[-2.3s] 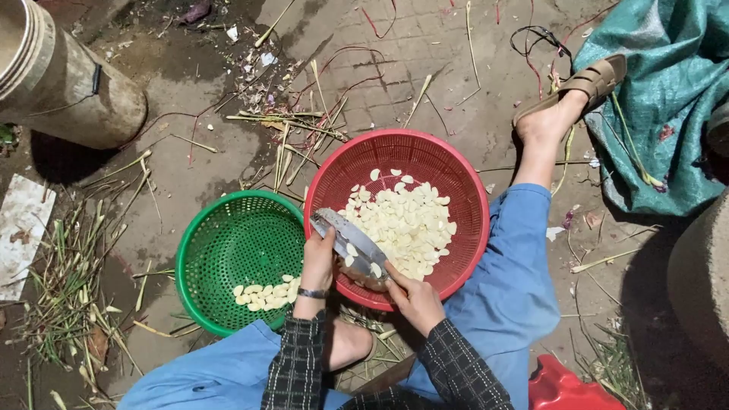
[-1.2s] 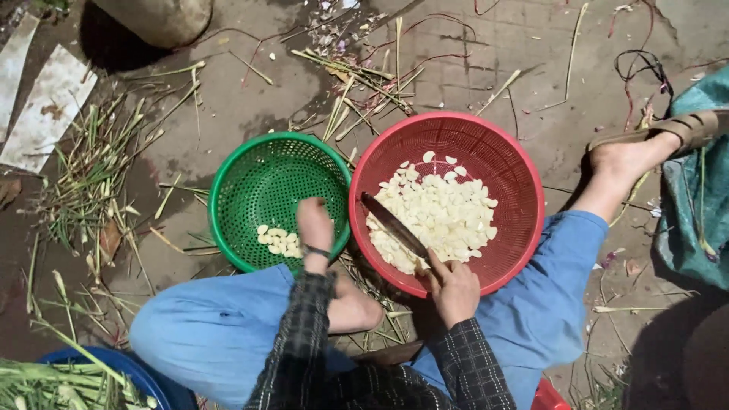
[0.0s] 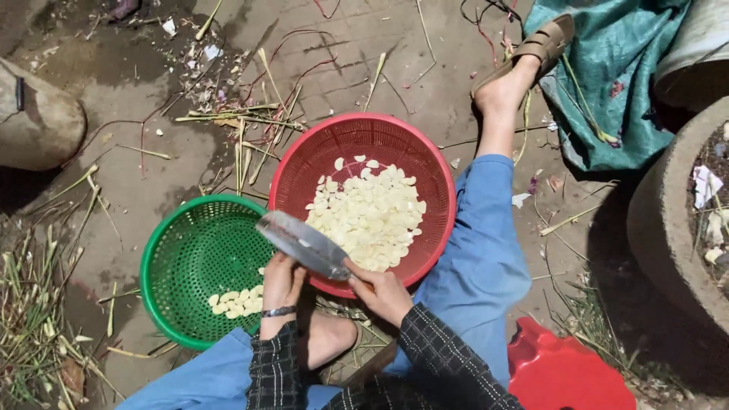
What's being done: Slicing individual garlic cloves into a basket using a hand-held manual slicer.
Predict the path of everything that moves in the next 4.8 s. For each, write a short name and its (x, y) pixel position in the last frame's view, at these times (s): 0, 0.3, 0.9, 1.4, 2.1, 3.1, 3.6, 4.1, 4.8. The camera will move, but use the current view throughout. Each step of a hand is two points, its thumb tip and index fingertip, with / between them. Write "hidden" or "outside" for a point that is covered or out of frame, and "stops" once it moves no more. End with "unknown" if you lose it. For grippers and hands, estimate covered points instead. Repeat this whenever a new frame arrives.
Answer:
metal hand-held slicer with orange handle: (305, 245) (309, 246) (319, 240) (319, 245) (339, 228) (300, 253) (316, 236) (307, 257) (318, 241)
left hand: (298, 259)/(291, 248) (301, 247)/(297, 240) (292, 232)/(304, 237) (300, 237)/(294, 229) (317, 250)/(302, 231) (290, 252)/(282, 243) (319, 259)/(319, 254) (295, 249)/(291, 239) (308, 241)/(304, 238)
right hand: (353, 285)/(345, 264) (356, 285)/(349, 266) (360, 280)/(354, 259) (361, 284)/(354, 262) (372, 270)/(377, 252) (348, 292)/(342, 269) (357, 277)/(351, 255) (353, 296)/(345, 274) (360, 281)/(353, 258)

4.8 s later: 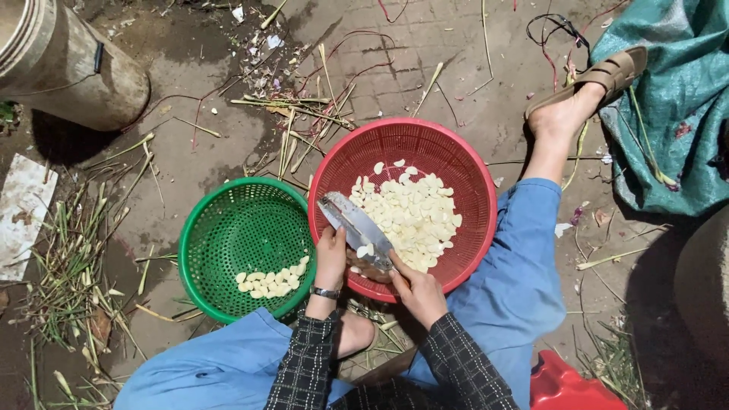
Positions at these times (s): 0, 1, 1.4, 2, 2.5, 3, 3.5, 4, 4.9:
metal hand-held slicer with orange handle: (358, 231) (356, 233) (355, 233) (381, 222) (381, 224) (375, 224) (342, 240) (345, 242) (351, 237)
left hand: (346, 230)/(342, 227) (341, 228)/(330, 227) (337, 229)/(321, 222) (350, 256)/(353, 245) (260, 280)/(256, 276) (276, 256)/(269, 259) (329, 244)/(327, 236) (325, 238)/(324, 231) (325, 231)/(324, 225)
right hand: (393, 277)/(389, 254) (392, 278)/(388, 255) (391, 279)/(388, 257) (405, 269)/(407, 252) (404, 272)/(407, 253) (401, 272)/(401, 252) (381, 285)/(377, 262) (383, 287)/(379, 266) (389, 282)/(386, 260)

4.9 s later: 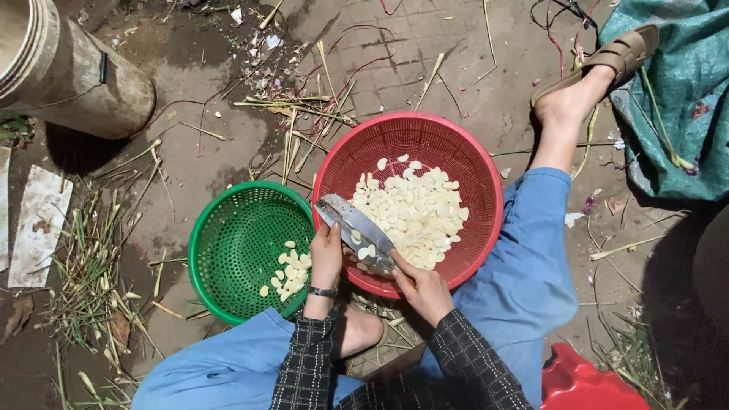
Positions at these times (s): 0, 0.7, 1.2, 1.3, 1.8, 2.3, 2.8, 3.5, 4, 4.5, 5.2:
metal hand-held slicer with orange handle: (357, 232) (357, 235) (358, 234) (360, 231) (378, 220) (382, 215) (364, 226) (344, 240) (360, 225) (360, 230) (358, 233)
left hand: (331, 227)/(330, 222) (333, 224)/(330, 218) (335, 223)/(316, 213) (332, 223)/(317, 215) (394, 255)/(394, 251) (298, 251)/(298, 248) (321, 234)/(320, 226) (329, 236)/(334, 230) (354, 242)/(349, 237) (340, 223)/(342, 222) (347, 227)/(341, 232)
right hand: (396, 276)/(392, 254) (397, 278)/(392, 255) (397, 277)/(393, 255) (400, 274)/(397, 252) (410, 265)/(415, 243) (408, 265)/(416, 241) (397, 274)/(396, 251) (387, 284)/(381, 262) (395, 272)/(391, 252) (396, 274)/(392, 251) (397, 277)/(393, 253)

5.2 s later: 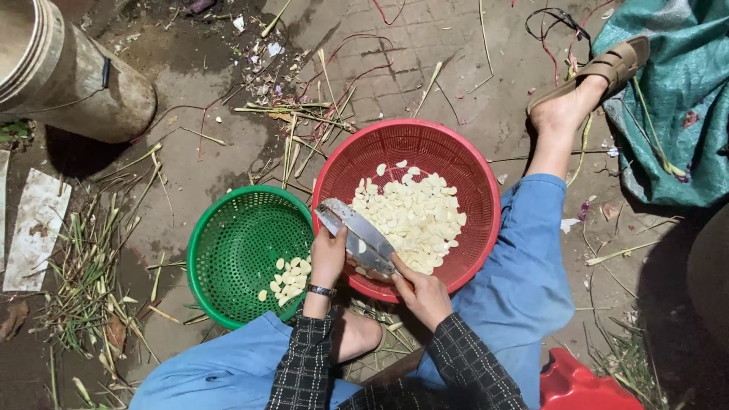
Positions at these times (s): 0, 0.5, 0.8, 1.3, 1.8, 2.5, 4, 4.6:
metal hand-held slicer with orange handle: (358, 237) (357, 238) (386, 221) (375, 226) (348, 239) (347, 245) (396, 216) (385, 219)
left hand: (346, 231)/(341, 236) (337, 229)/(331, 226) (333, 239)/(332, 226) (289, 252)/(282, 250) (334, 236)/(331, 230) (334, 233)/(334, 229) (351, 241)/(341, 217) (306, 251)/(304, 249)
right hand: (396, 281)/(392, 258) (396, 282)/(392, 258) (412, 271)/(412, 249) (406, 276)/(404, 253) (387, 284)/(383, 260) (387, 291)/(383, 269) (418, 263)/(417, 246) (407, 266)/(409, 247)

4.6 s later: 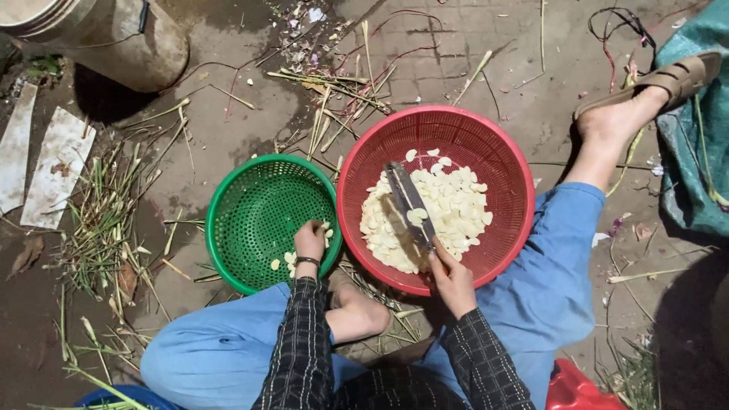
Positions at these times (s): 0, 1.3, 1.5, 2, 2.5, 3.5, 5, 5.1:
metal hand-held slicer with orange handle: (411, 208) (376, 226) (374, 229) (375, 228) (379, 227) (476, 213) (393, 216) (383, 226)
left hand: (324, 231)/(322, 228) (354, 225)/(354, 219) (352, 213)/(352, 206) (356, 221)/(353, 221) (360, 217)/(351, 209) (319, 212)/(313, 207) (380, 233)/(381, 232) (376, 243)/(372, 239)
right hand: (429, 259)/(432, 240) (410, 274)/(408, 250) (409, 278)/(407, 255) (411, 276)/(409, 252) (412, 274)/(412, 252) (481, 239)/(467, 251) (421, 268)/(420, 247) (414, 277)/(412, 254)

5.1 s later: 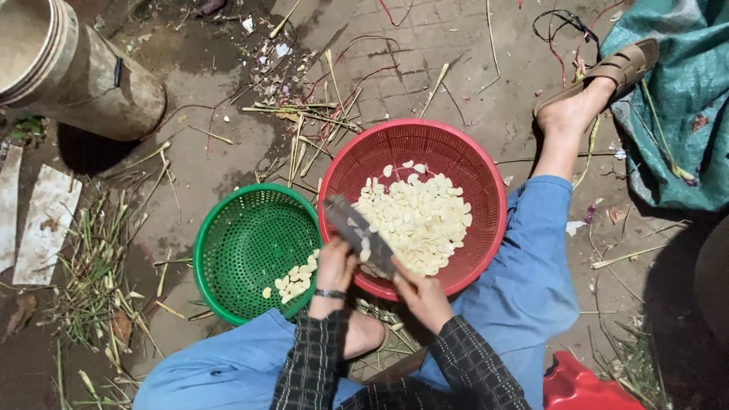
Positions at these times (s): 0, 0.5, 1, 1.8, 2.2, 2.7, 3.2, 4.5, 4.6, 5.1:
metal hand-held slicer with orange handle: (361, 237) (364, 225) (376, 221) (398, 211) (401, 210) (404, 209) (375, 227) (347, 204) (346, 223) (342, 249)
left hand: (359, 256)/(355, 252) (361, 217)/(349, 208) (368, 214)/(361, 209) (332, 240)/(331, 235) (332, 227)/(329, 218) (341, 241)/(341, 239) (348, 233)/(346, 223) (335, 263)/(333, 243) (325, 256)/(326, 240) (329, 248)/(332, 238)
right hand: (396, 283)/(392, 261) (397, 272)/(395, 249) (407, 271)/(405, 248) (422, 257)/(423, 239) (423, 259)/(424, 241) (425, 257)/(427, 240) (407, 276)/(405, 256) (366, 271)/(372, 233) (376, 279)/(378, 251) (390, 290)/(383, 267)

